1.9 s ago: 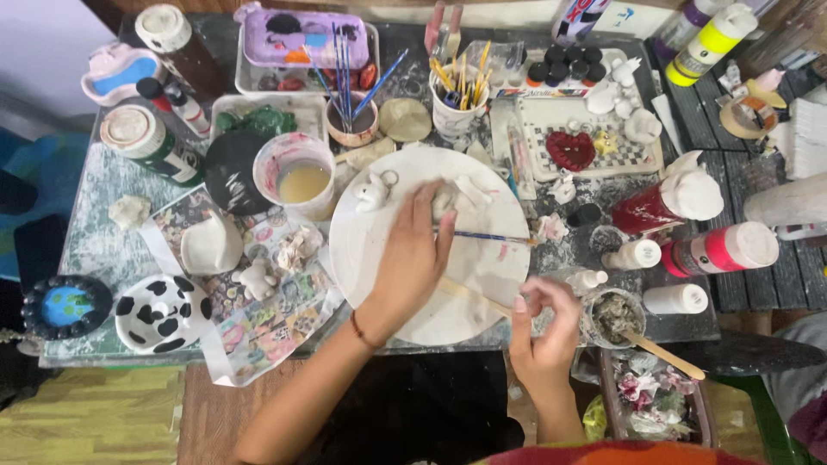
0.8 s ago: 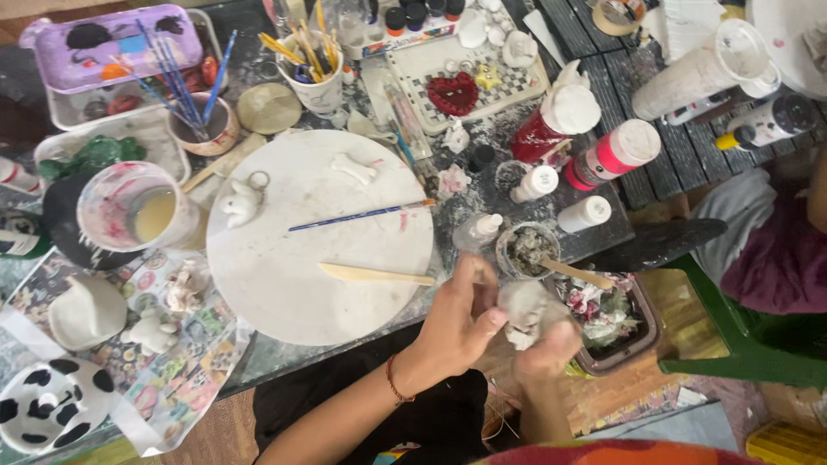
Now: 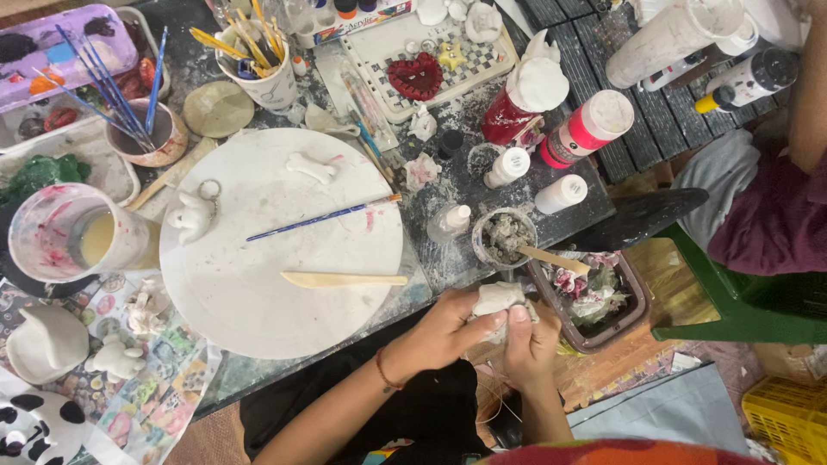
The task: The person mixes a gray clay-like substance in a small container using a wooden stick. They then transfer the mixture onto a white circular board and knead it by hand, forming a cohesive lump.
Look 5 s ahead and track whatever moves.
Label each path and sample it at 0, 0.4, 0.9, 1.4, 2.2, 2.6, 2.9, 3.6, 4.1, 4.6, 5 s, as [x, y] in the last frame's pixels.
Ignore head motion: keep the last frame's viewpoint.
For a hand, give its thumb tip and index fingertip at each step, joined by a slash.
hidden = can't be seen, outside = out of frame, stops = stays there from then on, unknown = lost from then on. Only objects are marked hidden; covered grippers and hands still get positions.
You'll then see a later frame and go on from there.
gray clay lump: [499, 307] [496, 317] [506, 302] [513, 292] [519, 306] [476, 301] [466, 296] [475, 308] [481, 323] [483, 332] [483, 331]
wooden mixing stick: [553, 258] [553, 258] [553, 258] [553, 258] [553, 258] [553, 258] [548, 259] [538, 310] [541, 316] [547, 323] [551, 321]
left hand: [501, 319]/[516, 297] [495, 325]/[500, 312] [497, 315]/[496, 281] [493, 299]/[501, 283] [465, 307]/[487, 291] [469, 291]/[490, 285] [457, 283]/[477, 276] [444, 284]/[485, 278] [456, 292]/[493, 293] [462, 299]/[494, 297] [465, 303]/[495, 299]
right hand: [517, 303]/[495, 303] [501, 312]/[484, 291] [535, 279]/[511, 280] [519, 286]/[519, 262] [513, 299]/[511, 287] [582, 311]/[621, 304] [563, 261]/[552, 258] [571, 320]/[555, 316] [574, 317]/[560, 317] [584, 323]/[571, 324] [588, 323]/[574, 321]

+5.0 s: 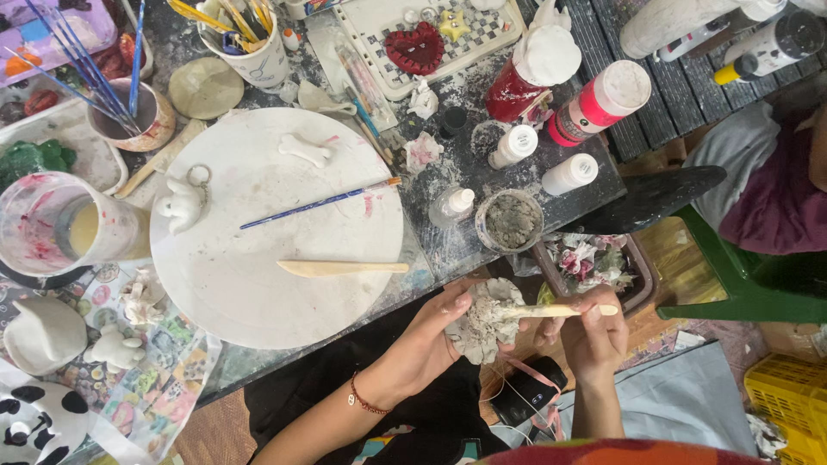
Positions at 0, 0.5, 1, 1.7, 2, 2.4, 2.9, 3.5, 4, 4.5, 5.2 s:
gray clay lump: [485, 322] [483, 325] [487, 328] [460, 320] [471, 311] [482, 305] [477, 307] [446, 308] [466, 291] [483, 309] [480, 324]
wooden mixing stick: [556, 310] [562, 315] [571, 317] [572, 303] [595, 294] [533, 286] [544, 296] [571, 295] [553, 231] [567, 241] [567, 241]
left hand: [466, 293]/[498, 287] [464, 298]/[499, 290] [466, 302]/[512, 301] [448, 283]/[481, 310] [448, 269]/[494, 284] [463, 275]/[497, 274] [458, 278]/[494, 278] [424, 269]/[462, 269] [453, 282]/[464, 250] [473, 310]/[488, 262] [421, 288]/[487, 265]
right hand: [594, 311]/[580, 309] [602, 314]/[588, 313] [615, 314]/[598, 315] [621, 299]/[603, 300] [644, 295]/[621, 298] [580, 271]/[553, 291] [595, 286]/[573, 294] [621, 291]/[596, 293] [577, 230]/[564, 224] [560, 308]/[541, 262] [452, 381]/[488, 270]

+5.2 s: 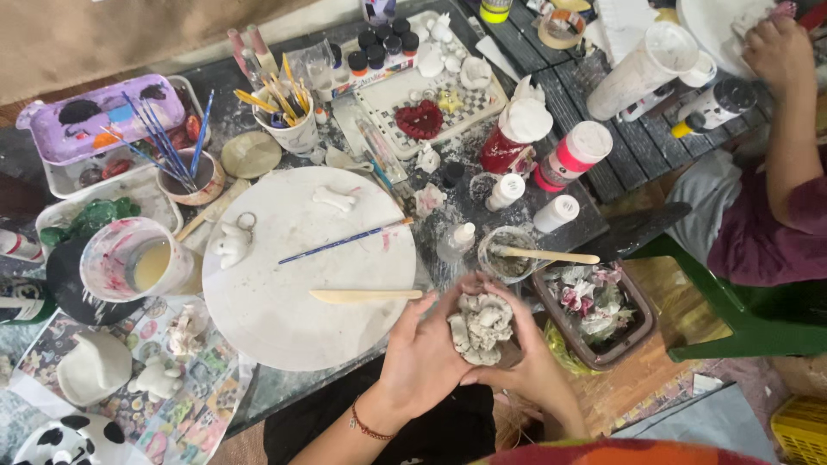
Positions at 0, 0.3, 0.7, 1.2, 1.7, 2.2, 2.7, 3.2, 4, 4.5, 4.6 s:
gray clay lump: [481, 327] [487, 322] [508, 319] [518, 320] [509, 326] [533, 327] [516, 320] [508, 326] [552, 320] [461, 279] [453, 278]
left hand: [430, 293]/[483, 277] [441, 304]/[478, 275] [491, 301]/[506, 291] [505, 285]/[515, 302] [501, 266]/[506, 297] [506, 305]/[534, 274] [543, 302]/[551, 281] [519, 291]/[511, 325] [477, 307]/[484, 251] [485, 291]/[481, 254] [474, 289]/[470, 255]
right hand: [461, 383]/[485, 284] [474, 352]/[494, 284] [518, 327]/[522, 292] [533, 319]/[526, 309] [536, 298]/[520, 312] [579, 325]/[546, 321] [623, 329]/[598, 285] [577, 336]/[561, 296] [618, 297]/[550, 325] [561, 319]/[560, 249] [562, 328]/[554, 269]

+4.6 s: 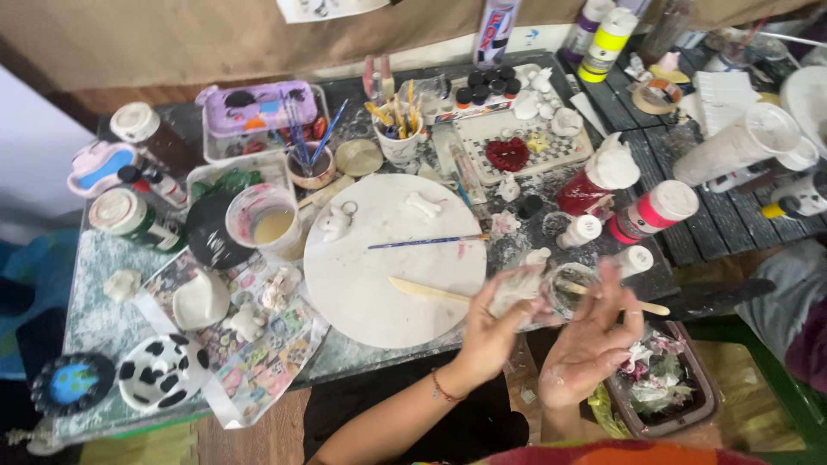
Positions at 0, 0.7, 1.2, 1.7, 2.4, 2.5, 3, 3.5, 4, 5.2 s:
gray clay lump: [516, 291] [516, 312] [538, 297] [651, 301] [547, 298] [530, 302] [530, 315] [563, 294] [591, 301] [550, 287]
left hand: [534, 305]/[535, 273] [527, 298]/[517, 315] [478, 287]/[523, 254] [528, 301]/[516, 236] [510, 248]/[561, 254] [505, 241]/[529, 265] [512, 248]/[516, 285] [511, 294]/[522, 233] [548, 285]/[536, 229] [544, 275]/[545, 271]
right hand: [619, 350]/[619, 296] [579, 311]/[556, 277] [510, 320]/[560, 263] [666, 291]/[654, 292] [566, 355]/[533, 286] [587, 382]/[558, 283] [600, 329]/[577, 284] [591, 281]/[578, 280] [690, 282]/[623, 313] [577, 277]/[564, 295]

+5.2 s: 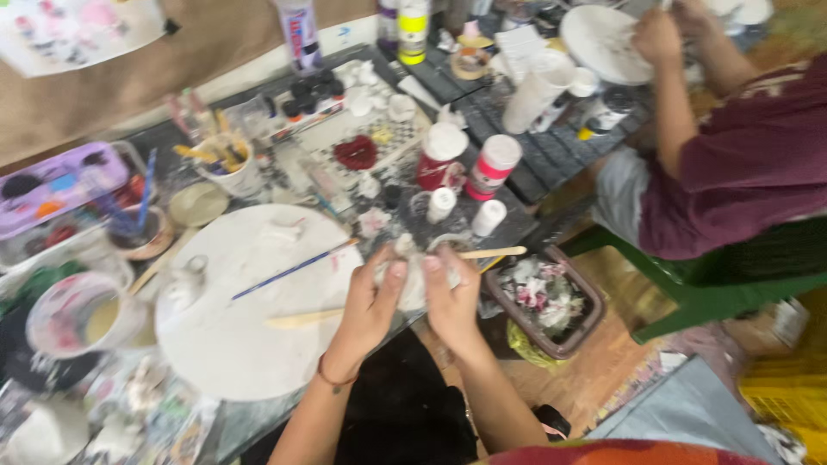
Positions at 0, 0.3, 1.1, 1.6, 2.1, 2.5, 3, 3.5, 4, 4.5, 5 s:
gray clay lump: [412, 274] [407, 268] [389, 284] [371, 282] [357, 289] [378, 295] [383, 307] [397, 311] [404, 311] [421, 307] [402, 316]
left hand: [401, 266]/[406, 261] [400, 285]/[383, 245] [391, 323]/[369, 268] [378, 299]/[363, 266] [390, 303]/[353, 255] [397, 321]/[378, 273] [396, 315]/[383, 277] [396, 320]/[384, 273] [393, 316]/[380, 275] [421, 311]/[403, 270] [396, 344]/[394, 279]
right hand: [430, 257]/[428, 277] [442, 251]/[430, 244] [412, 273]/[402, 248] [427, 314]/[400, 232] [452, 320]/[395, 236] [394, 295]/[373, 268] [443, 292]/[376, 281] [419, 311]/[363, 275] [411, 304]/[383, 285] [458, 276]/[398, 263] [419, 308]/[394, 288]

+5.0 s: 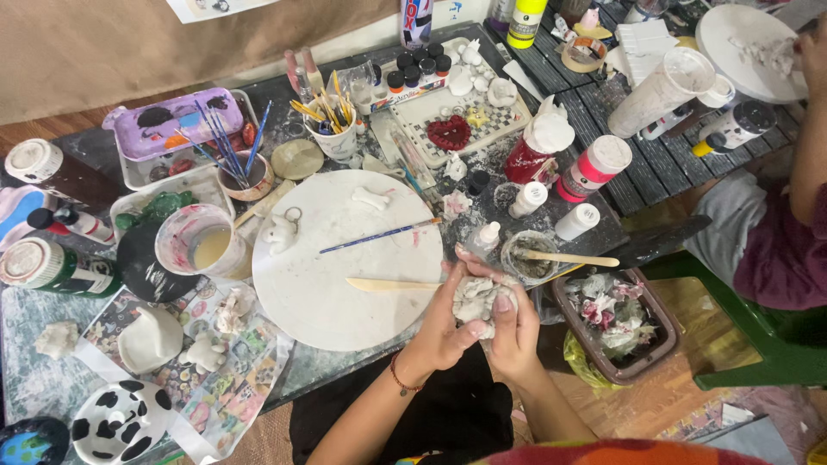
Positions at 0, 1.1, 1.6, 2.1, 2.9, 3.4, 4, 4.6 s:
gray clay lump: [482, 302] [483, 276] [492, 285] [491, 286] [522, 318] [512, 311] [551, 301] [586, 313]
left hand: [476, 330]/[477, 264] [462, 282]/[473, 261] [482, 285]/[473, 244] [484, 292]/[467, 259] [535, 363]/[522, 278] [503, 324]/[507, 275] [477, 268]/[514, 287] [478, 245]/[508, 252]
right hand: [503, 299]/[477, 273] [510, 301]/[519, 309] [533, 294]/[503, 248] [511, 312]/[506, 274] [516, 322]/[496, 287] [491, 372]/[503, 260] [552, 301]/[552, 281] [662, 282]/[601, 324]

